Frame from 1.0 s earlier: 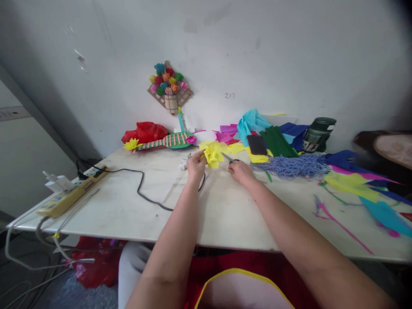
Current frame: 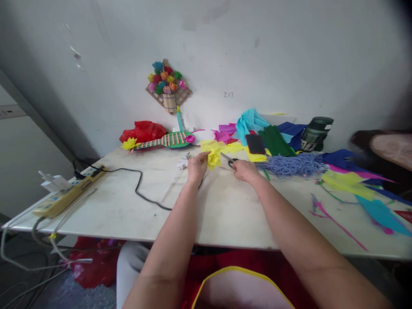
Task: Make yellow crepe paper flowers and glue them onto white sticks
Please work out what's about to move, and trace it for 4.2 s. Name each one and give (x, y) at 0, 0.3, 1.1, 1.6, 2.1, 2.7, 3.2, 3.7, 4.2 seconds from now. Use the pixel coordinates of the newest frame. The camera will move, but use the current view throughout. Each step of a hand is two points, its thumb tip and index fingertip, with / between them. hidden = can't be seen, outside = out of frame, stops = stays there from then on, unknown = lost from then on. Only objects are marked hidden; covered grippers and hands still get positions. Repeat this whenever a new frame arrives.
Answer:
yellow crepe paper flower: (213, 154) (215, 157) (221, 167) (218, 164) (215, 163) (221, 170) (225, 180) (227, 157) (221, 155)
left hand: (205, 160)/(209, 152) (210, 160)/(211, 153) (213, 168)/(215, 161) (212, 165)/(211, 159) (212, 164)/(208, 158) (214, 170)/(216, 156) (222, 175)/(222, 161) (216, 161)/(213, 153) (218, 162)/(219, 160)
right hand: (237, 172)/(233, 170) (234, 163)/(233, 164) (229, 156)/(228, 156) (233, 164)/(230, 163) (238, 173)/(234, 171) (232, 160)/(234, 164) (229, 171)/(232, 172) (233, 156)/(238, 157) (227, 157)/(228, 158)

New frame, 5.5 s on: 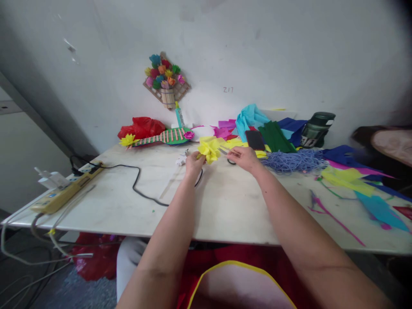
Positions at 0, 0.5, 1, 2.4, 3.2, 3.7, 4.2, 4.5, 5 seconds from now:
thin wooden stick: (228, 151) (220, 159) (219, 159) (214, 167) (219, 160) (218, 160) (218, 160) (220, 158) (225, 148)
left hand: (205, 156)/(205, 156) (208, 157)/(208, 157) (211, 159)/(211, 156) (209, 162)/(211, 158) (209, 159)/(213, 154) (214, 160)/(215, 155) (214, 160)/(213, 152) (209, 154)/(213, 152) (207, 154)/(208, 152)
right hand: (227, 156)/(228, 156) (218, 161)/(217, 158) (219, 159)/(221, 160) (221, 162)/(214, 160) (217, 161)/(217, 160) (217, 161)/(216, 158) (218, 160)/(216, 157) (217, 160)/(216, 158) (222, 151)/(221, 148)

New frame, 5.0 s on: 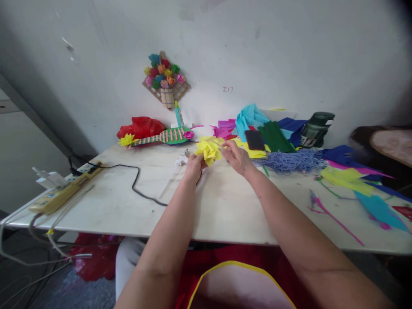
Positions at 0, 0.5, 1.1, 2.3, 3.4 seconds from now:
thin wooden stick: (225, 148) (246, 154) (247, 154) (249, 159) (251, 163)
right hand: (222, 151)/(221, 147) (230, 152)/(231, 154) (229, 154)/(230, 155) (226, 159)/(217, 154) (221, 160)/(213, 156)

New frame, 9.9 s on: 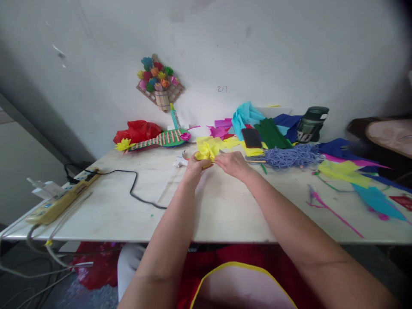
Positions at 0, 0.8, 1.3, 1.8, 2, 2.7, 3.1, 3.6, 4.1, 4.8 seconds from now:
left hand: (211, 161)/(208, 153) (214, 163)/(209, 152) (213, 163)/(211, 154) (211, 162)/(209, 154) (211, 161)/(209, 154) (201, 157)/(206, 155) (204, 161)/(208, 156) (207, 163)/(209, 156) (208, 164)/(210, 156) (210, 167)/(212, 155)

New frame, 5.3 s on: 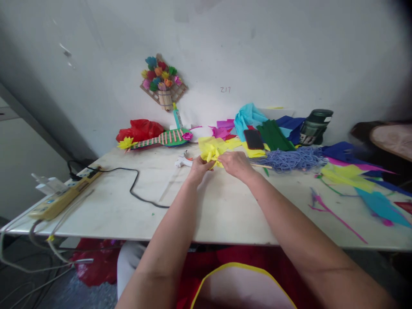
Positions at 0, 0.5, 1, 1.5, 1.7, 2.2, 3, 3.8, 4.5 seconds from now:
yellow crepe paper flower: (211, 154) (211, 157) (214, 160) (216, 161) (216, 162) (216, 162) (217, 160) (215, 159) (214, 158)

